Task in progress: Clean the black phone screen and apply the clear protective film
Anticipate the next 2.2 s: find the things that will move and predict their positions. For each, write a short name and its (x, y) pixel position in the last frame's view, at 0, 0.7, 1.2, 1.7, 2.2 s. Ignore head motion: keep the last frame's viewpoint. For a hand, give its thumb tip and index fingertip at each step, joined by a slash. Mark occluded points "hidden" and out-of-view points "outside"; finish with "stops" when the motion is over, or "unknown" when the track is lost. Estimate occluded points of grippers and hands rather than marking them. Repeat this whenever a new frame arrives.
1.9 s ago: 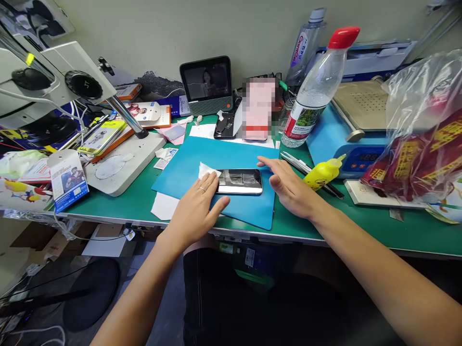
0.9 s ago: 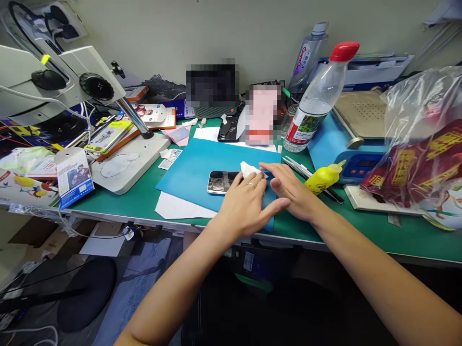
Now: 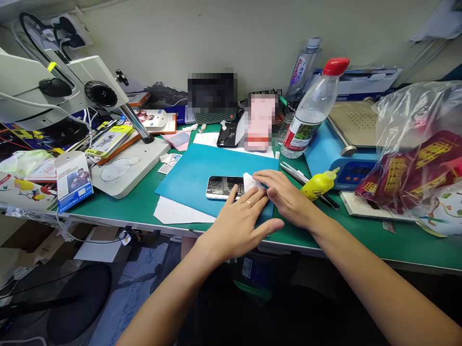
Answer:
white cleaning wipe: (250, 183) (221, 187) (228, 188) (245, 177) (208, 176)
left hand: (285, 220)/(274, 193) (235, 215)/(235, 198) (238, 214)/(239, 200) (264, 195)/(255, 182) (221, 189)/(220, 181)
right hand: (269, 191)/(249, 179) (273, 189)/(248, 178) (275, 188)/(252, 168) stops

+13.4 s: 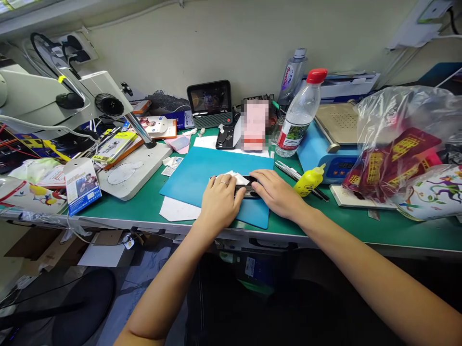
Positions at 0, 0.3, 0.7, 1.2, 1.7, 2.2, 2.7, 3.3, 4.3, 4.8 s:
white cleaning wipe: (236, 179) (231, 188) (237, 179) (246, 178) (218, 187) (214, 185) (215, 177) (205, 180) stops
left hand: (243, 187)/(238, 182) (232, 196)/(230, 187) (239, 189)/(236, 184) (243, 189)/(243, 182) (212, 197)/(216, 188) (209, 195)/(216, 186) (208, 182)/(214, 178) (208, 182)/(209, 177) (219, 199)/(215, 169) (216, 196)/(203, 150)
right hand: (252, 183)/(247, 176) (251, 183)/(246, 176) (250, 184)/(246, 176) (247, 190)/(247, 174) (252, 187)/(248, 173) (251, 187)/(245, 174) (251, 187)/(246, 174) (239, 189)/(239, 173) (213, 172)/(212, 178) (207, 168)/(212, 178)

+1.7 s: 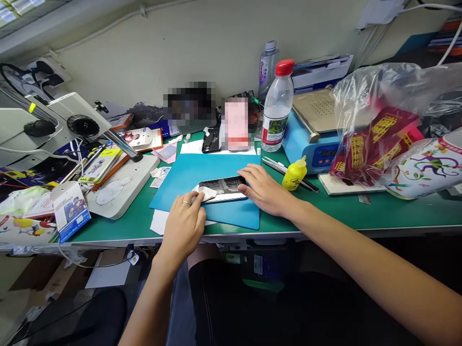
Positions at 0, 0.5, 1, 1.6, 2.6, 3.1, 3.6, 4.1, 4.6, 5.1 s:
white cleaning wipe: (205, 192) (201, 190) (202, 182) (192, 187) stops
left hand: (199, 204)/(205, 193) (197, 202)/(204, 192) (195, 188)/(202, 183) (195, 188)/(196, 183) (208, 204)/(201, 174) (205, 202)/(185, 157) (204, 202)/(187, 157) (204, 202)/(187, 158) (204, 202)/(190, 160) (205, 202)/(197, 168)
right hand: (237, 188)/(234, 173) (236, 188)/(232, 175) (236, 188)/(233, 175) (225, 192)/(225, 175) (200, 178)/(200, 184) (191, 175)/(199, 183) (184, 175)/(196, 183) stops

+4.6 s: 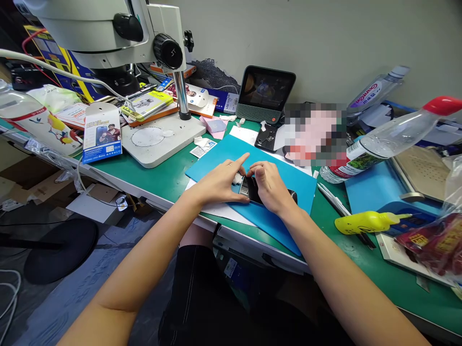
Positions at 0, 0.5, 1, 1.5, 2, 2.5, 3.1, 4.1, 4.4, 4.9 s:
left hand: (247, 201)/(254, 152) (248, 202)/(254, 163) (248, 201)/(257, 169) (247, 201)/(257, 168) (247, 201)/(255, 165) (246, 200)/(255, 170) stops

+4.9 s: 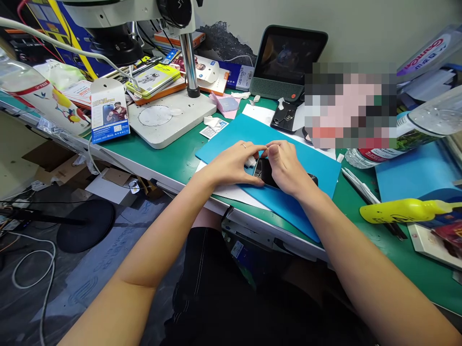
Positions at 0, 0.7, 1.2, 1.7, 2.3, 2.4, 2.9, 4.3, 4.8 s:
right hand: (274, 145)/(258, 158) (267, 151)/(257, 163) (266, 150)/(261, 162) (271, 149)/(263, 161) (277, 146)/(259, 160) (277, 146)/(257, 159) (274, 147)/(259, 160) (273, 147)/(261, 160) (277, 147)/(262, 156)

